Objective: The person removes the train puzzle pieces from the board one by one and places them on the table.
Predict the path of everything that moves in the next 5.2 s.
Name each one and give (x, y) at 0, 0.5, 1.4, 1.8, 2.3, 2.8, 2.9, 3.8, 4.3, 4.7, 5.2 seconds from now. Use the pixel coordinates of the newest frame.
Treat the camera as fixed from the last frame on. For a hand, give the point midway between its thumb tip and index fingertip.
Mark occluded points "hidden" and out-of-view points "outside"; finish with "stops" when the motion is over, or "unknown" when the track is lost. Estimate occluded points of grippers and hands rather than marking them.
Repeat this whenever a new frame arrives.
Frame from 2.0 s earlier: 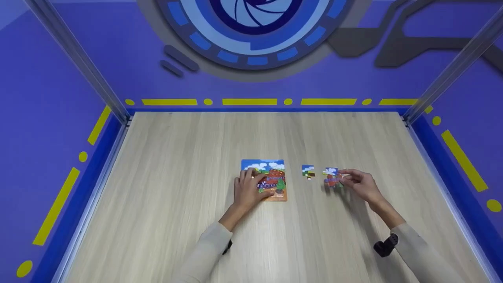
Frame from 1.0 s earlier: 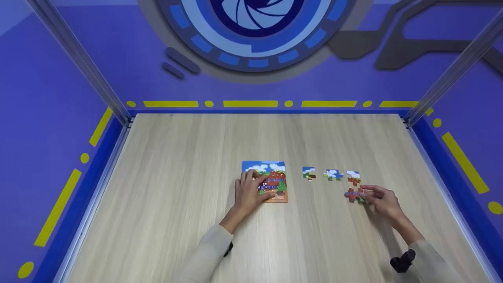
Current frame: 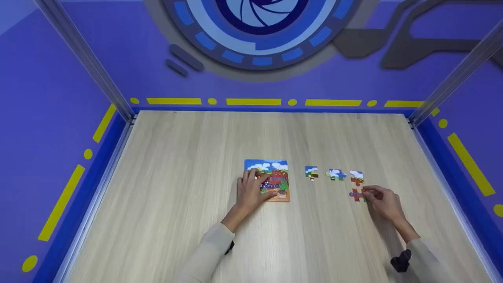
red train body puzzle piece: (268, 181) (268, 181) (268, 181) (268, 181) (265, 180) (265, 179) (266, 176) (269, 178) (273, 179) (282, 179) (303, 183)
left hand: (277, 187) (276, 187) (264, 186) stops
right hand: (366, 194) (363, 192) (296, 182) (272, 182) (269, 181) (269, 180) (269, 180) (274, 179) (279, 178) (291, 180) (308, 184)

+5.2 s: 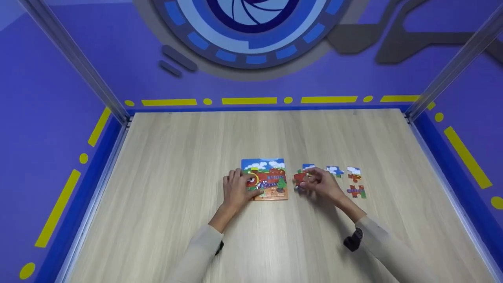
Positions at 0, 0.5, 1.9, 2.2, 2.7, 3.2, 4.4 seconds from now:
red train body puzzle piece: (300, 181) (316, 184) (337, 189) stops
left hand: (262, 186) (262, 186) (262, 186) (262, 186) (260, 184) (253, 181) (252, 183)
right hand: (306, 182) (321, 185) (342, 190) (342, 189) (340, 189) (338, 188) (266, 181)

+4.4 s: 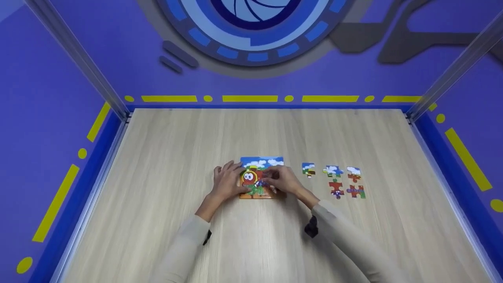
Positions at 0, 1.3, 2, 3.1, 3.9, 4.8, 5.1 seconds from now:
train face puzzle piece: (249, 177) (249, 176) (249, 177) (272, 178) (302, 185) (311, 184) (310, 184)
right hand: (266, 180) (256, 179) (257, 176) (280, 179) (309, 185) (318, 186) (317, 186)

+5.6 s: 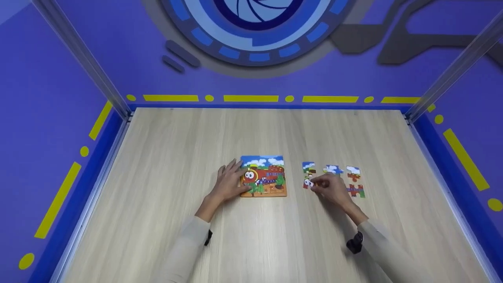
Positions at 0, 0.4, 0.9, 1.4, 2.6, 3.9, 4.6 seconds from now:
orange corner puzzle piece with cactus and rock: (279, 188) (279, 188) (279, 188) (279, 187) (278, 185) (292, 185) (327, 185)
left hand: (253, 181) (259, 180) (268, 189) stops
right hand: (314, 187) (312, 183) (288, 185) (280, 184) (277, 181) (296, 184) (331, 186)

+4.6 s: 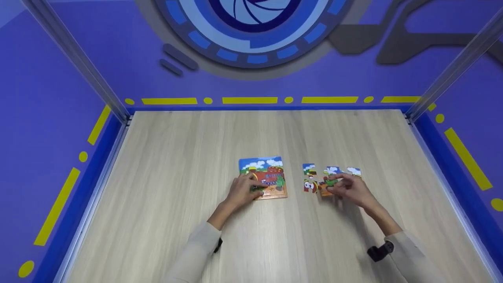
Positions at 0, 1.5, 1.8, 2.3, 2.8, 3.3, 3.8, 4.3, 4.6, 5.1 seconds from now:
orange corner puzzle piece with cactus and rock: (327, 187) (364, 212) stops
left hand: (268, 192) (268, 192) (268, 192) (268, 192) (266, 192) (257, 186) stops
right hand: (331, 188) (367, 213) (366, 212) (366, 211) (359, 206) (321, 198) (277, 192) (268, 191) stops

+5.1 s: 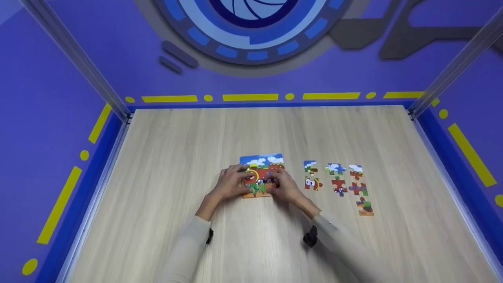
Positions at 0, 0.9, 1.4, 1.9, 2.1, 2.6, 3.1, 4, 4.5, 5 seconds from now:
orange edge puzzle piece with green cactus: (263, 188) (271, 187) (292, 189) (317, 189) (324, 190) (336, 198) (341, 206) (342, 205) (342, 205) hidden
right hand: (269, 188) (276, 186) (296, 190) (321, 187) (329, 190) (341, 198) (346, 205) (347, 206) (344, 201) (324, 196)

